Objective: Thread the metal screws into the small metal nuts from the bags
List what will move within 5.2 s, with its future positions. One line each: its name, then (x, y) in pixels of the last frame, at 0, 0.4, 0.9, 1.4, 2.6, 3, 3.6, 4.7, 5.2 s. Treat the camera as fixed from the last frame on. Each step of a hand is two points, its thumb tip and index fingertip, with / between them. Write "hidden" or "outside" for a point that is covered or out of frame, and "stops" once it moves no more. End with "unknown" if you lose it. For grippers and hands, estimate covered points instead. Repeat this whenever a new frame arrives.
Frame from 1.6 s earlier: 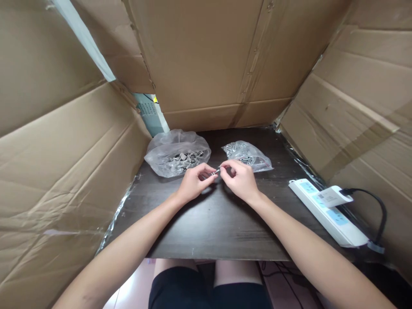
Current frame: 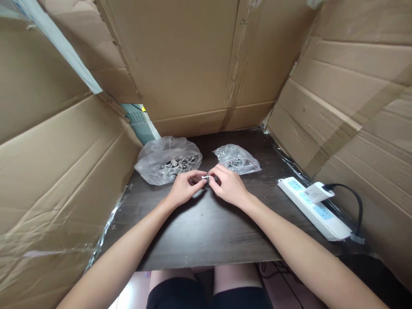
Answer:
left hand: (207, 180)/(208, 175) (209, 185)/(210, 177) (204, 185)/(205, 181) (204, 184)/(204, 182) (205, 185)/(205, 183) (205, 185)/(205, 183) (205, 185)/(205, 183) (204, 181)/(203, 180) (203, 180)/(203, 180)
right hand: (211, 177)/(209, 178) (209, 179)/(209, 183) (211, 178)/(211, 184) (232, 161)/(226, 161) (226, 162)/(225, 162) (224, 162)/(223, 161) (224, 165)/(223, 164) (209, 177)/(203, 178) (208, 177)/(203, 179)

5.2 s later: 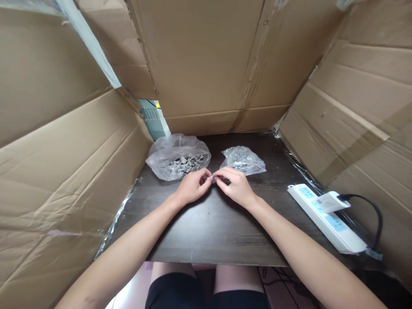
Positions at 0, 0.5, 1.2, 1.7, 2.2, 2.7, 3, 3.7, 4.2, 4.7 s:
right hand: (217, 176)/(212, 178) (217, 178)/(211, 178) (217, 179)/(211, 179) (214, 180)/(213, 178) (214, 181)/(213, 178) (216, 180)/(211, 179) (214, 181)/(212, 176) (217, 174)/(231, 192) (217, 184)/(214, 176) (215, 181)/(215, 178)

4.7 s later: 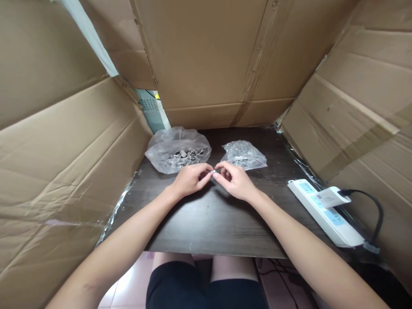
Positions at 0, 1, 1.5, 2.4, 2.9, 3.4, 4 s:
right hand: (213, 175)/(214, 172) (219, 167)/(226, 181) (218, 171)/(222, 186) (217, 172)/(216, 174) (217, 173)/(215, 172) (217, 173)/(216, 177) (217, 173)/(214, 172)

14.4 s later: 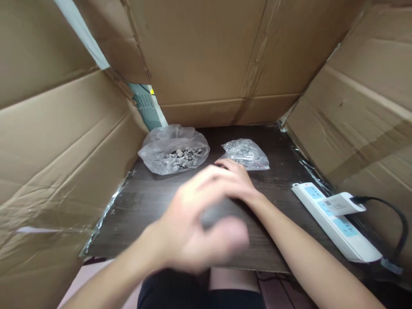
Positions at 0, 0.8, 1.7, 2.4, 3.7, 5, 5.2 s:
metal screw with round fitting: (208, 178) (207, 176) (207, 172) (208, 175) (205, 170) (206, 174) (206, 174)
right hand: (222, 170)/(213, 165) (211, 176)/(207, 177) (208, 174)/(206, 171) (214, 165)/(210, 175) (215, 176)/(207, 166) (209, 170)/(210, 176) (210, 171)/(210, 174)

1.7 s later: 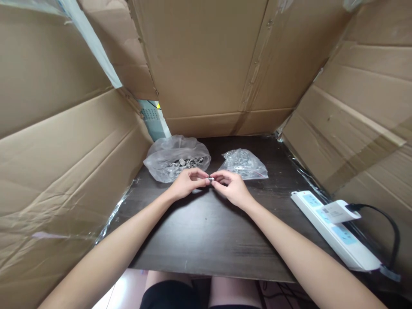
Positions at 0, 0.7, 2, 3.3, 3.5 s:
right hand: (211, 182)/(210, 178) (216, 173)/(213, 183) (218, 183)/(210, 174) (212, 177)/(213, 183) (213, 178)/(213, 182)

